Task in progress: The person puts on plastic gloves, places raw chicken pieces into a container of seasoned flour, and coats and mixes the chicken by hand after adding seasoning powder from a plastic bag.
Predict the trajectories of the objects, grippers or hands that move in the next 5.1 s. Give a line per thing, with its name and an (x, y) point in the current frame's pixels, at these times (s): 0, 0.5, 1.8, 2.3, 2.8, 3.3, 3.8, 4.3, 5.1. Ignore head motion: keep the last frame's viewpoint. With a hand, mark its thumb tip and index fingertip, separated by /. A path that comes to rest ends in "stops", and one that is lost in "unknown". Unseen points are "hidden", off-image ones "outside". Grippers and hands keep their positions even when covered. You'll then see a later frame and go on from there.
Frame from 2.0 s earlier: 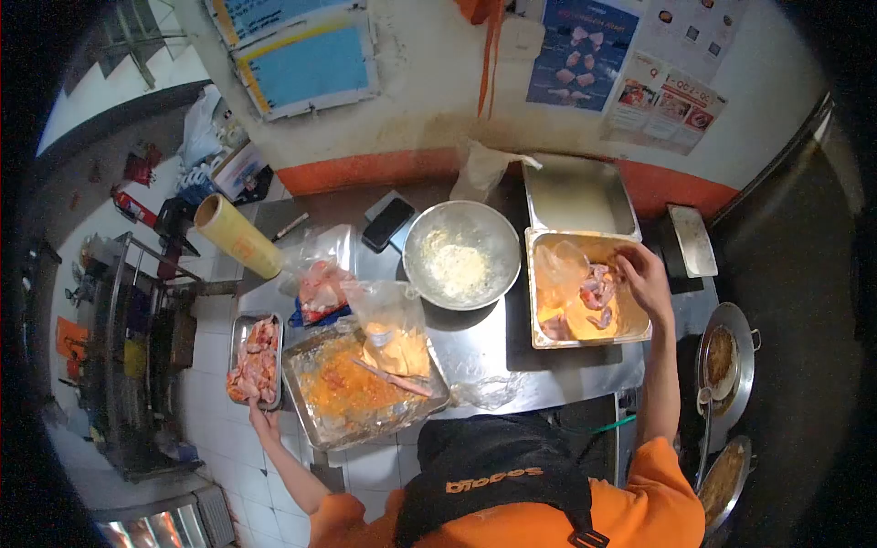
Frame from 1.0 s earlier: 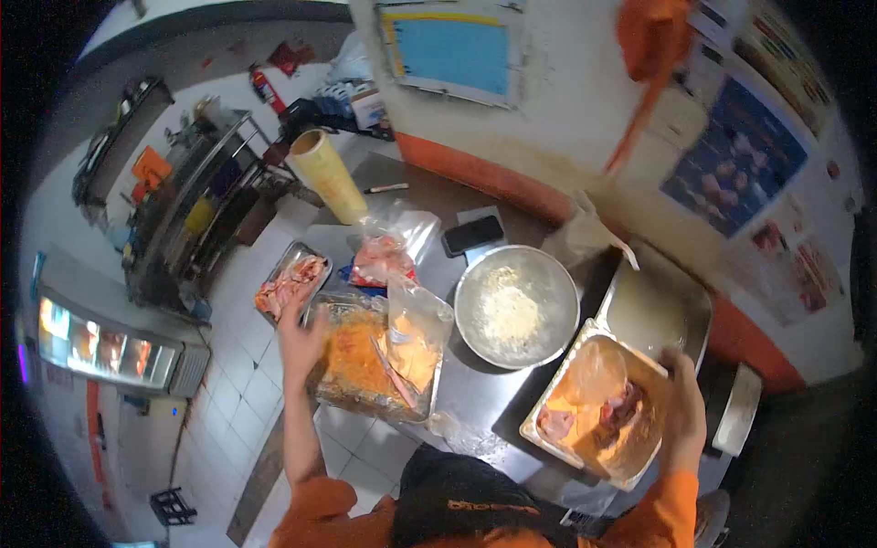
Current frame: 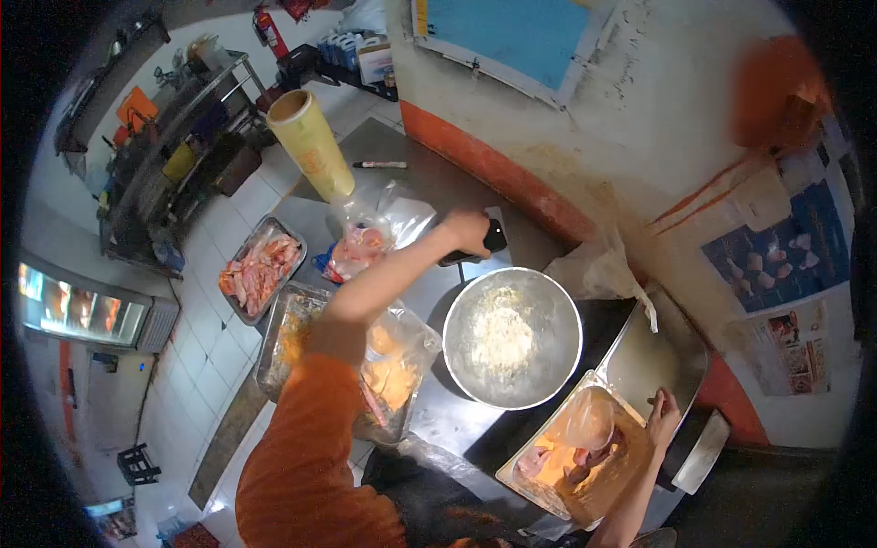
left hand: (490, 261)/(474, 235) (445, 329)/(443, 265) (572, 504)/(587, 492) outside (544, 524)/(550, 521) (563, 485)/(572, 479) (571, 517)/(586, 502) (590, 485)/(603, 485) (622, 462)/(626, 440)
right hand: (661, 393)/(662, 391) (673, 431)/(688, 414) (560, 546)/(577, 543) (597, 516)/(610, 504) (555, 516)/(578, 499) (526, 533)/(554, 527) (564, 507)/(572, 506) (557, 527)/(563, 524) (533, 527)/(539, 520)

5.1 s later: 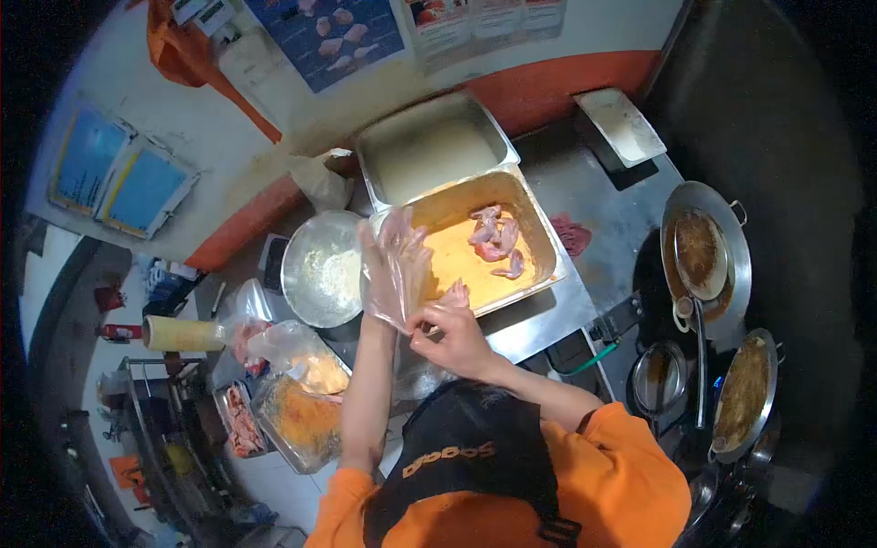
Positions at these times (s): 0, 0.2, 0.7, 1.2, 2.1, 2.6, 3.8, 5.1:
bunch of raw chicken pieces: (496, 238) (496, 238) (496, 238) (496, 238) hidden hidden (474, 225) (439, 284)
left hand: (365, 226)/(400, 210) (411, 223)/(406, 220) (415, 239)/(417, 233) (455, 289)/(448, 270) (415, 279)/(394, 253) (453, 288)/(442, 277) (434, 295)/(422, 276) (412, 305)/(398, 276)
right hand: (415, 336)/(413, 326) (468, 300)/(463, 290) (454, 256)/(440, 248) (455, 250)/(444, 240) (479, 227)/(453, 227) (469, 236)/(454, 218) (476, 276)/(472, 262) (464, 299)/(464, 289)

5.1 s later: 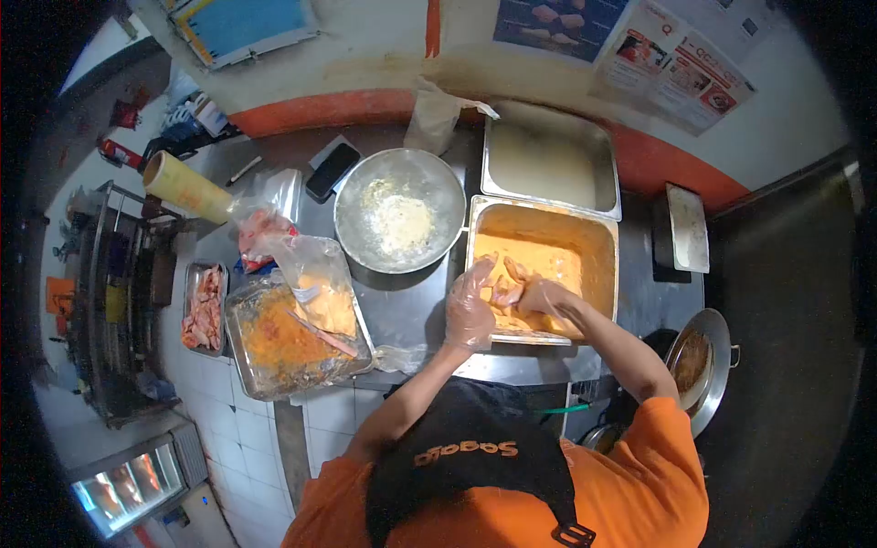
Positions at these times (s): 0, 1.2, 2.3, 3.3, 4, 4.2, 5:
bunch of raw chicken pieces: (507, 288) (496, 277) (483, 250) (497, 281) (491, 290) (499, 281) (490, 278)
right hand: (518, 312)/(518, 300) (518, 311)/(519, 306) (485, 272)/(483, 235) (497, 295)/(505, 277) (474, 298)/(479, 267) (498, 289)/(491, 260) (488, 275)/(497, 261)

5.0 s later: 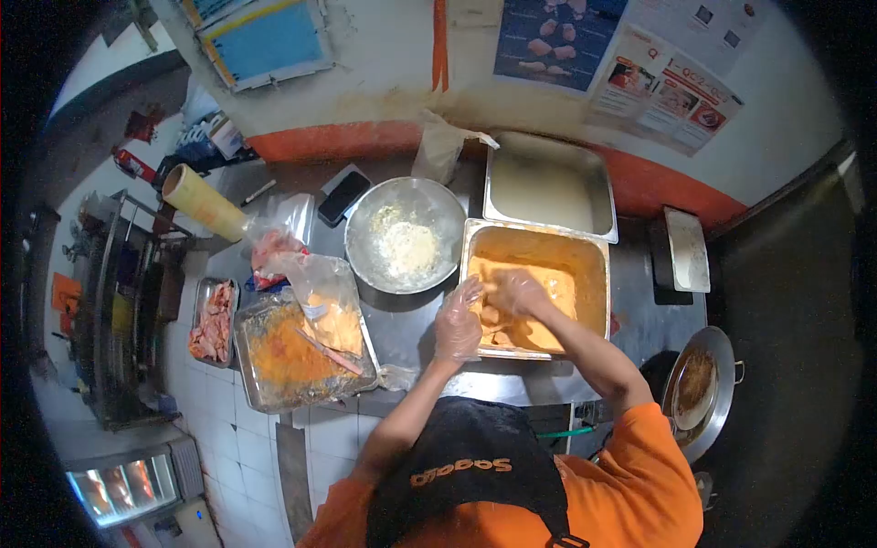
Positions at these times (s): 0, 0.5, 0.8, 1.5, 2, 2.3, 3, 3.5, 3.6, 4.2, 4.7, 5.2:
bunch of raw chicken pieces: (491, 299) (498, 297) (485, 288) (490, 300) (492, 299) (498, 296) (488, 301) (486, 272) (482, 271) (481, 263) (481, 275) (502, 292)
right hand: (489, 297)/(498, 284) (493, 330)/(499, 296) (481, 316)/(481, 265) (481, 305)/(498, 285) (499, 294)/(503, 275) (498, 332)/(509, 302) (482, 317)/(493, 291) (495, 307)/(503, 255) (487, 301)/(497, 251) (475, 292)/(484, 254) (484, 304)/(482, 260) (520, 319)/(521, 299)

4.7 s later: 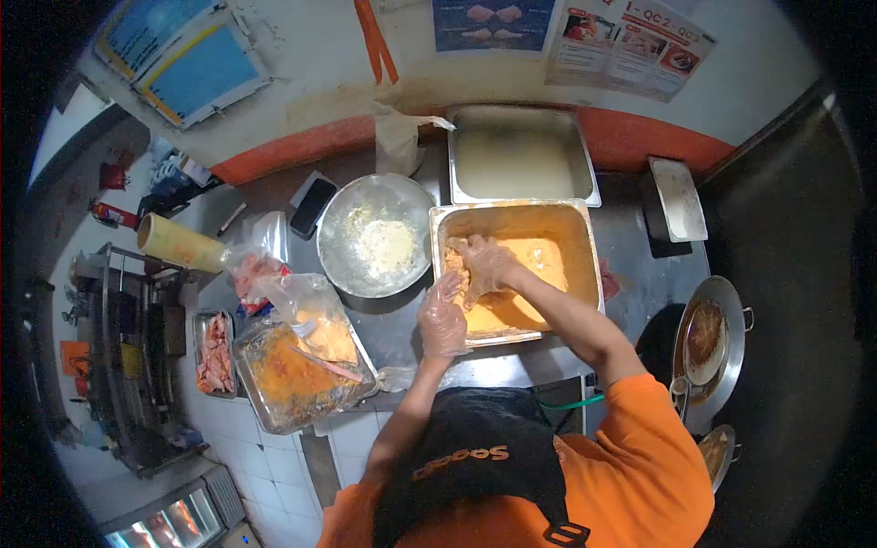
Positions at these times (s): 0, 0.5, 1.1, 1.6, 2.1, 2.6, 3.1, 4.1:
bunch of raw chicken pieces: (459, 264) (482, 279) (466, 292) (473, 267) (473, 267) (458, 257) (485, 277) (465, 264)
right hand: (469, 291)/(460, 247) (510, 301)/(508, 279) (460, 304)/(466, 276) (505, 319)/(508, 314) (479, 306)/(485, 312) (464, 290)/(463, 248) (481, 253)/(478, 228) (465, 274)/(461, 248)

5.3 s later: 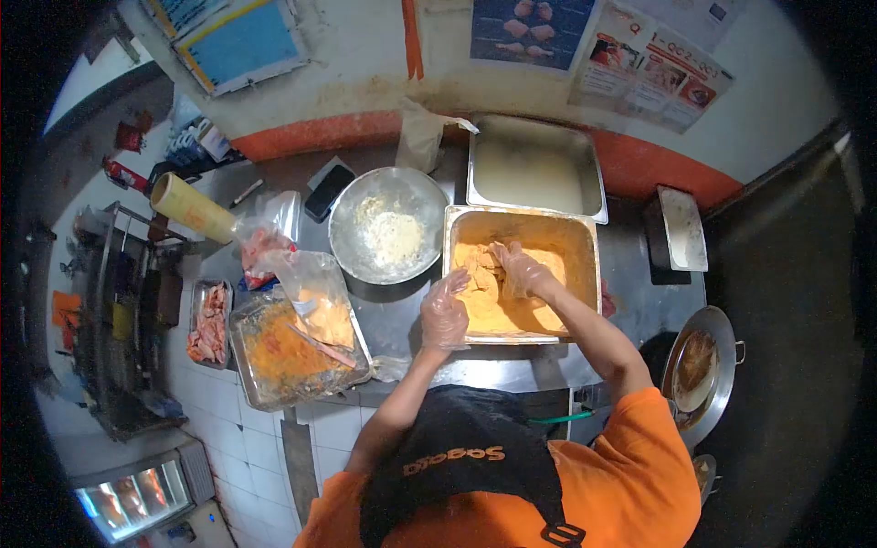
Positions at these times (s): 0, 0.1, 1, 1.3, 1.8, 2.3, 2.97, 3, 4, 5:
bunch of raw chicken pieces: (484, 269) (483, 265) (481, 253) (509, 256) (537, 162) (530, 187) (530, 192) (530, 191) (527, 204) (473, 286)
left hand: (453, 299)/(461, 271) (453, 298)/(462, 271) (456, 299)/(464, 274) (454, 302)/(462, 272) (426, 294)/(421, 267) (294, 386)/(282, 375) (287, 394)/(278, 383) (286, 396)/(277, 384) (273, 393)/(268, 383) (279, 389)/(275, 375)
right hand: (510, 282)/(498, 248) (504, 276)/(491, 241) (466, 276)/(463, 244) (500, 257)/(500, 254) (534, 166)/(528, 169) (528, 210)/(535, 210) (534, 210)/(538, 210) (533, 207)/(536, 207) (550, 238)/(544, 228) (478, 306)/(469, 291)

